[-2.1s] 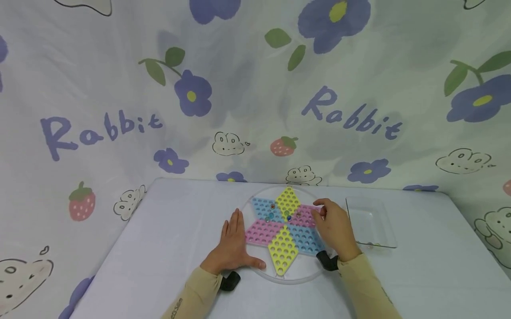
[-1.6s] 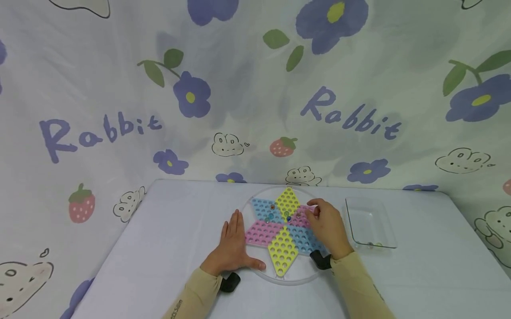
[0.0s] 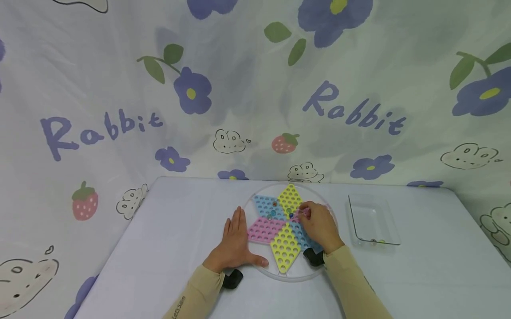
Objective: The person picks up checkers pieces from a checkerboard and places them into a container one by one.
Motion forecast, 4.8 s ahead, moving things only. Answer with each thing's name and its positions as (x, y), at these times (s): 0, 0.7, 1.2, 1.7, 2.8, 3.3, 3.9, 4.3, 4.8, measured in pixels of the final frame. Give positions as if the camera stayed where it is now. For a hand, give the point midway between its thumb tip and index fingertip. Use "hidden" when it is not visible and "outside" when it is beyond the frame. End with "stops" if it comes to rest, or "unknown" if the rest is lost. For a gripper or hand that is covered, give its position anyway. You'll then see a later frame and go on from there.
clear glass marble: (299, 212) (299, 211) (301, 210) (303, 211) (314, 208) (322, 207) (332, 208) (338, 209) (346, 209)
right hand: (291, 213) (292, 213) (294, 213) (296, 212) (306, 210) (315, 210) (325, 211) (331, 212) (340, 211)

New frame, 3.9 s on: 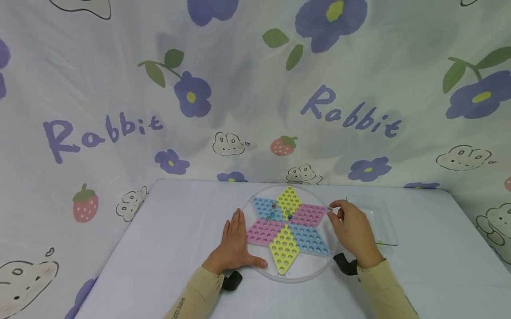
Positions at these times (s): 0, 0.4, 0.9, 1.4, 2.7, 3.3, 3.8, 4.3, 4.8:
clear glass marble: (330, 209) (336, 210) (343, 210) (351, 211) (355, 216) hidden hidden hidden (381, 238)
right hand: (323, 212) (329, 213) (337, 212) (345, 213) (348, 218) (349, 218) (342, 215) (331, 214) (322, 212)

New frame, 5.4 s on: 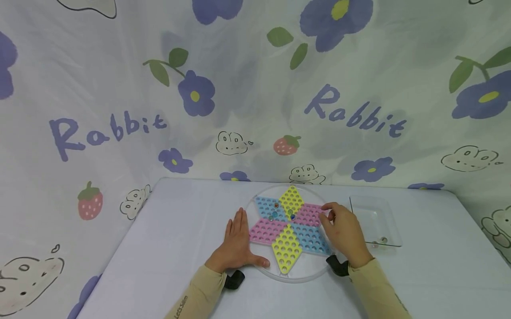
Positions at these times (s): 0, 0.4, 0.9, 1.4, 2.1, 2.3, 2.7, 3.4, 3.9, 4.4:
right hand: (314, 213) (308, 212) (300, 213) (292, 214) (288, 216) (286, 216) (284, 217) (285, 219) (285, 219) (289, 218)

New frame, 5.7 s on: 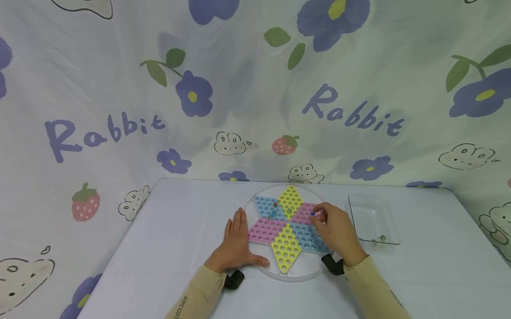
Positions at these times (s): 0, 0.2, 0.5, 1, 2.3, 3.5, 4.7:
blue glass marble: (312, 214) (316, 213) (322, 213) (331, 213) (352, 216) (357, 219) hidden
right hand: (305, 216) (309, 215) (314, 216) (324, 216) (345, 219) (350, 221) (331, 212)

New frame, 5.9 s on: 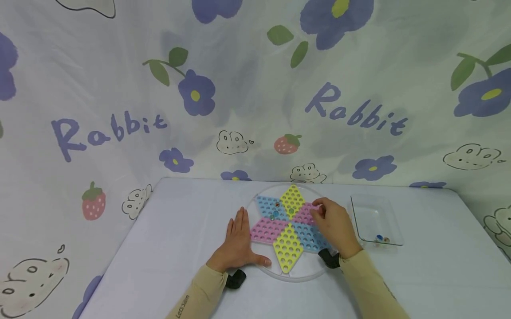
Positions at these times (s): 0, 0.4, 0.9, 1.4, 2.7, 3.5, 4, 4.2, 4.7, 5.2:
green glass marble: (291, 211) (291, 211) (291, 211) (291, 211) (292, 210) (292, 209) (292, 208) (294, 208) (299, 206) (305, 206)
right hand: (305, 209) (298, 209) (293, 208) (286, 209) (282, 211) (282, 212) (284, 211) (284, 210) (290, 207) (297, 208)

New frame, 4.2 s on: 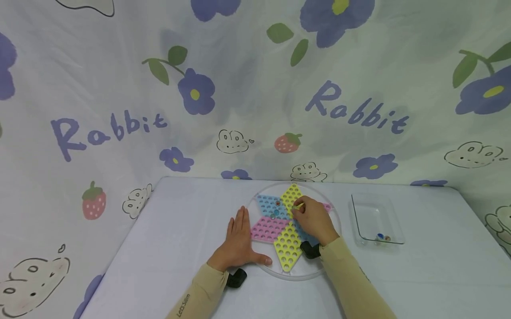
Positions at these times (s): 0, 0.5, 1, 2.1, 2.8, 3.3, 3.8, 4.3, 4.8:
green glass marble: (295, 207) (299, 205) (306, 205) (325, 207) (345, 212) (356, 215) (367, 220) (366, 222) (362, 234)
right hand: (285, 209) (290, 207) (297, 207) (318, 210) (337, 214) (348, 218) (358, 222) stops

